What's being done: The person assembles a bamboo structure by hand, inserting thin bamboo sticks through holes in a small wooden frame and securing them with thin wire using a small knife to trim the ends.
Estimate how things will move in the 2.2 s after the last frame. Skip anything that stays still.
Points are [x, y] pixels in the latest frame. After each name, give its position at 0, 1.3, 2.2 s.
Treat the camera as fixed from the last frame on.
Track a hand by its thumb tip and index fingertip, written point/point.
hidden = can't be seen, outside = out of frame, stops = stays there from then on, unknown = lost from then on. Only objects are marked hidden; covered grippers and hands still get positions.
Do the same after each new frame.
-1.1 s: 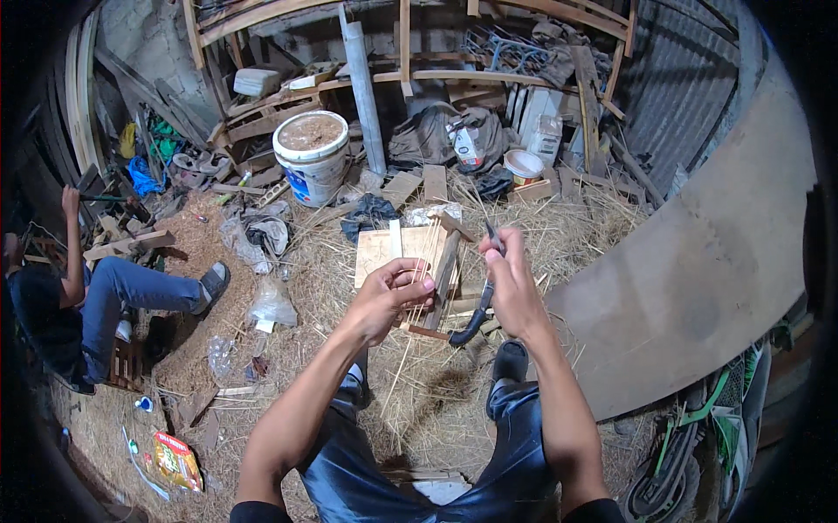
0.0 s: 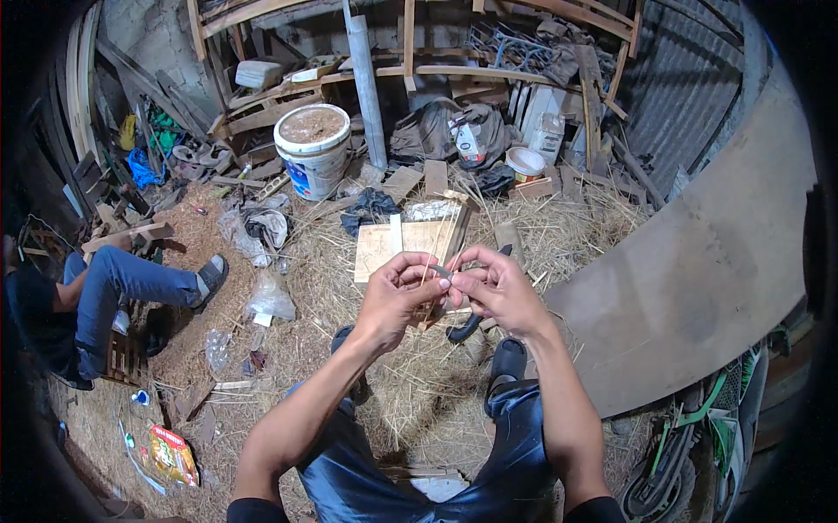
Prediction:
small knife: [456, 277] [553, 301] [539, 317]
left hand: [444, 280]/[435, 263] [453, 291]/[442, 269] [450, 297]/[445, 276]
right hand: [455, 279]/[449, 272] [528, 222]/[520, 221] [506, 241]/[500, 244]

